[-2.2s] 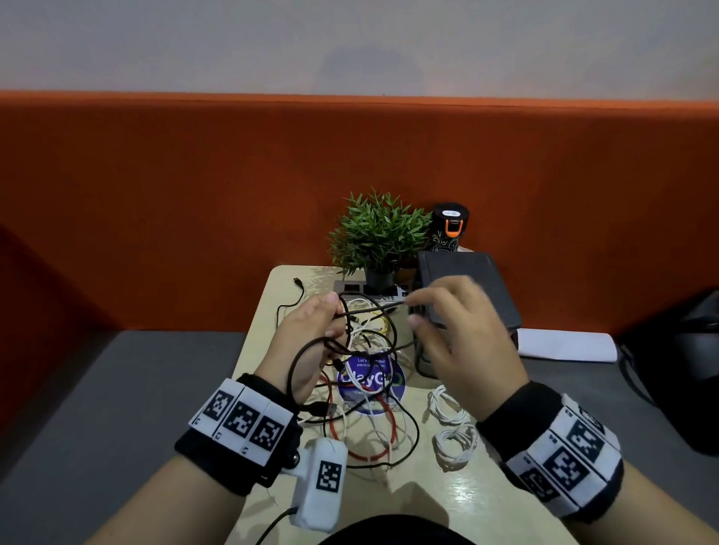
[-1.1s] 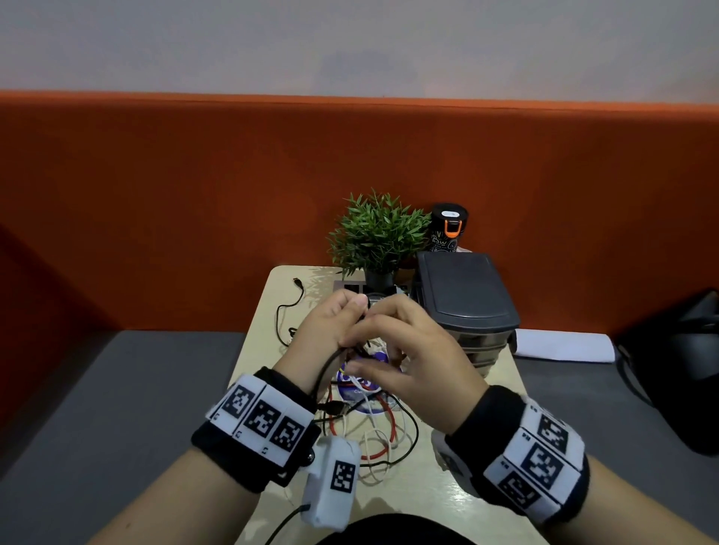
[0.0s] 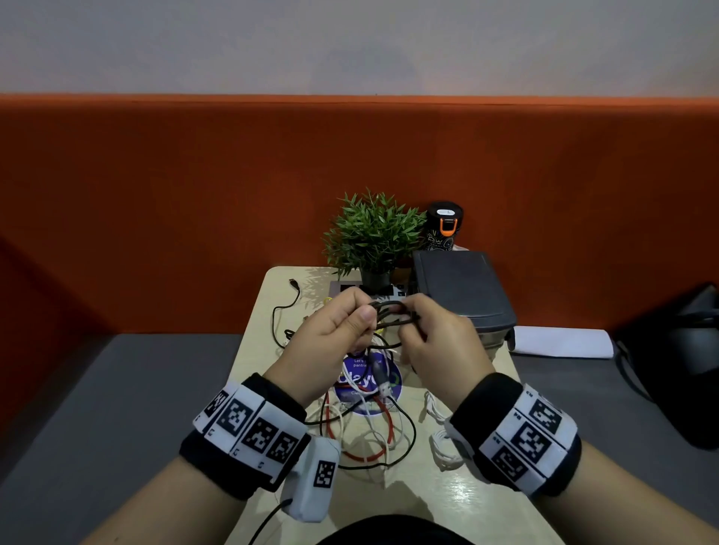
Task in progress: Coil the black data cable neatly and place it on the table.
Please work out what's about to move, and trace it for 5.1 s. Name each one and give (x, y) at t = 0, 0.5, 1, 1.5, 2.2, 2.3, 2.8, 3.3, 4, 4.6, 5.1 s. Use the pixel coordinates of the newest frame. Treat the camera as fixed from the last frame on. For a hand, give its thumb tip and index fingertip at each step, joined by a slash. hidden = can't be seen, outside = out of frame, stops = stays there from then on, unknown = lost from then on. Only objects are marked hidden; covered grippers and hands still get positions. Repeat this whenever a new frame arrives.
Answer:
black data cable: (389, 318) (390, 319) (385, 336) (377, 327) (349, 315) (348, 315) (341, 284) (367, 315) (354, 302) (339, 311) (366, 309)
left hand: (373, 310)/(368, 329) (373, 320)/(373, 339) (366, 327)/(360, 339) (329, 291)/(333, 312) (298, 275)/(307, 294) (293, 272)/(300, 290) (208, 240)/(223, 260) (316, 285)/(325, 304) (302, 282)/(308, 304) (289, 269)/(295, 293) (328, 274)/(332, 298)
right hand: (404, 318)/(389, 303) (410, 319)/(408, 309) (407, 305)/(396, 314) (424, 298)/(397, 323) (406, 338)/(404, 340) (412, 335)/(412, 347) (451, 285)/(427, 344) (419, 301)/(402, 330) (417, 335)/(422, 300) (427, 357)/(396, 312) (364, 345)/(354, 316)

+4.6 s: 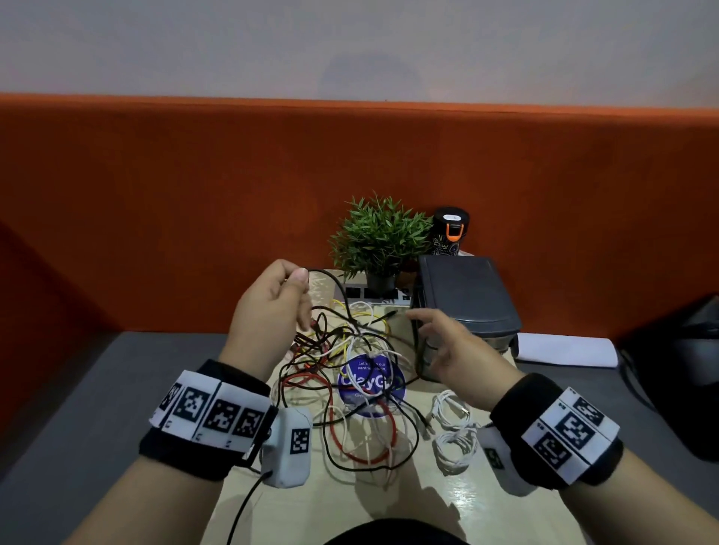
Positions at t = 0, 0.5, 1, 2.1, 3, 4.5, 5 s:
black data cable: (347, 312) (375, 311) (304, 258) (376, 306) (385, 329) (395, 315) (345, 302)
left hand: (299, 270)/(305, 293) (338, 276)/(342, 299) (252, 230)/(286, 228) (349, 264)/(383, 260) (370, 311)/(395, 313) (384, 321)/(404, 332) (337, 278)/(360, 263)
right hand: (433, 360)/(403, 315) (372, 347)/(362, 317) (403, 330)/(395, 292) (383, 314)/(360, 296) (390, 330)/(401, 338) (412, 286)/(405, 291) (360, 362)/(347, 370)

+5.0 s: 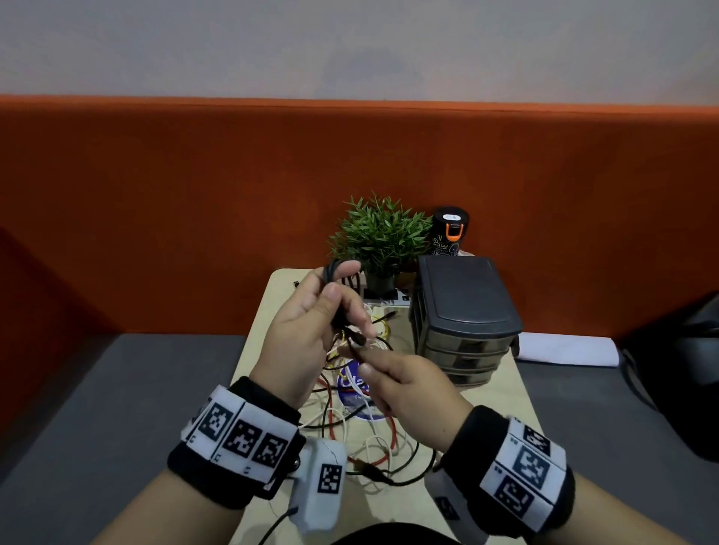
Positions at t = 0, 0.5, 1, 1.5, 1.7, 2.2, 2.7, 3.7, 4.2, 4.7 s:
black data cable: (343, 306) (388, 331) (398, 353) (386, 335) (379, 337) (380, 342) (383, 343) (386, 336) (377, 328) (384, 325)
left hand: (335, 281)/(358, 265) (393, 342)/(379, 357) (387, 336)/(385, 364) (372, 316)/(380, 346) (371, 309)/(367, 344) (378, 325)/(372, 330) (380, 327)/(373, 332) (377, 322)/(363, 334) (372, 309)/(356, 323) (380, 309)/(375, 320)
right hand: (358, 366)/(345, 374) (407, 324)/(388, 329) (413, 333)/(382, 309) (384, 337)/(373, 344) (388, 335)/(382, 336) (384, 342)/(381, 331) (385, 344)/(378, 342) (392, 363)/(379, 338) (391, 353)/(387, 342) (394, 335)/(388, 323)

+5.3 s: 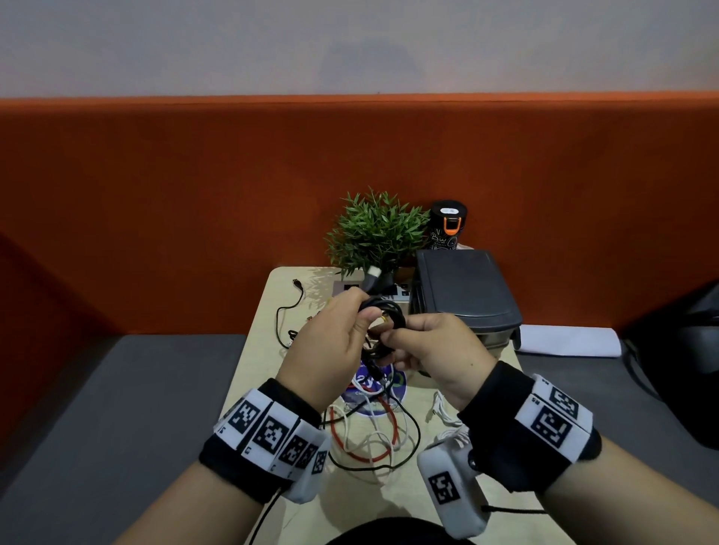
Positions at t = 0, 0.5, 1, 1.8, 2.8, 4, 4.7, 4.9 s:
black data cable: (381, 325) (380, 326) (384, 323) (382, 318) (382, 331) (386, 353) (391, 345) (395, 350)
left hand: (375, 305)/(371, 318) (376, 305)/(368, 295) (382, 328)/(377, 323) (366, 325)/(367, 322) (366, 334)/(379, 307) (390, 337)/(394, 323) (389, 345)/(394, 312) (389, 347)/(391, 316)
right hand: (381, 338)/(374, 336) (381, 347)/(382, 346) (382, 345)/(378, 345) (393, 316)/(388, 327) (398, 327)/(384, 315) (393, 337)/(374, 315) (397, 342)/(392, 344) (396, 339)/(394, 345)

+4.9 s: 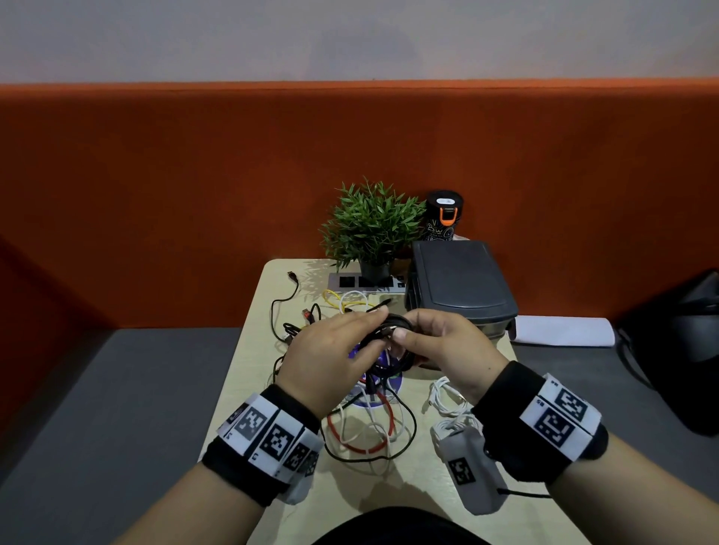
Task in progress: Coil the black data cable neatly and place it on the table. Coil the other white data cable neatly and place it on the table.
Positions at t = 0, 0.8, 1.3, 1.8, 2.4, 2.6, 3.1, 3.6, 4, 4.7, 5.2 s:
black data cable: (389, 343) (395, 355) (392, 367) (480, 398) (470, 391) (464, 391) (444, 399) (444, 399) (444, 399) hidden hidden
white data cable: hidden hidden hidden (366, 359) (360, 385) (358, 386) (366, 397) (372, 306) (370, 314) (376, 304) (353, 281)
left hand: (385, 339)/(386, 308) (364, 315)/(378, 312) (383, 360)/(391, 338) (377, 433)/(386, 423) (351, 450)/(349, 451) (335, 436)/(349, 438) (363, 395)/(373, 390) (320, 314)/(317, 318) (347, 301)/(373, 291) (346, 275)/(368, 279) (375, 350)/(386, 326)
right hand: (392, 331)/(389, 337) (408, 342)/(399, 338) (413, 350)/(404, 352) (499, 394)/(495, 399) (488, 403)/(492, 398) (482, 404)/(494, 401) (376, 414)/(366, 377) (402, 310)/(396, 323) (382, 318)/(375, 323) (377, 306)/(372, 310) (373, 247)/(356, 251)

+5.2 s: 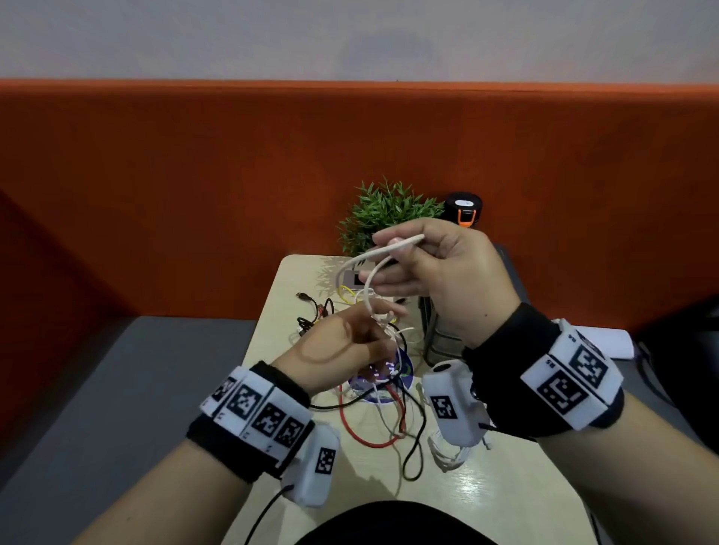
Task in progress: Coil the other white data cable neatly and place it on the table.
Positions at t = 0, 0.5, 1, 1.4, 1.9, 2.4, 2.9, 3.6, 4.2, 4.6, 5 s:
white data cable: (371, 275) (408, 244) (246, 178) (307, 159) (374, 295) (360, 294) (358, 292) (338, 306) (369, 307) (362, 295) (348, 283)
left hand: (389, 344)/(402, 321) (334, 239)/(339, 264) (293, 141)/(310, 167) (202, 151)/(234, 167) (350, 335)/(353, 341) (288, 247)/(324, 263) (322, 253)/(356, 261) (342, 270)/(354, 262) (360, 284)/(359, 318) (348, 280)/(362, 317) (307, 238)/(333, 265)
right hand: (394, 242)/(377, 245) (438, 245)/(424, 235) (346, 330)/(348, 339) (387, 294)/(378, 304) (396, 271)/(383, 274) (376, 297)/(379, 320) (365, 286)/(344, 263) (329, 336)/(318, 318) (345, 310)/(368, 296) (365, 266)/(351, 261) (358, 287)/(340, 259)

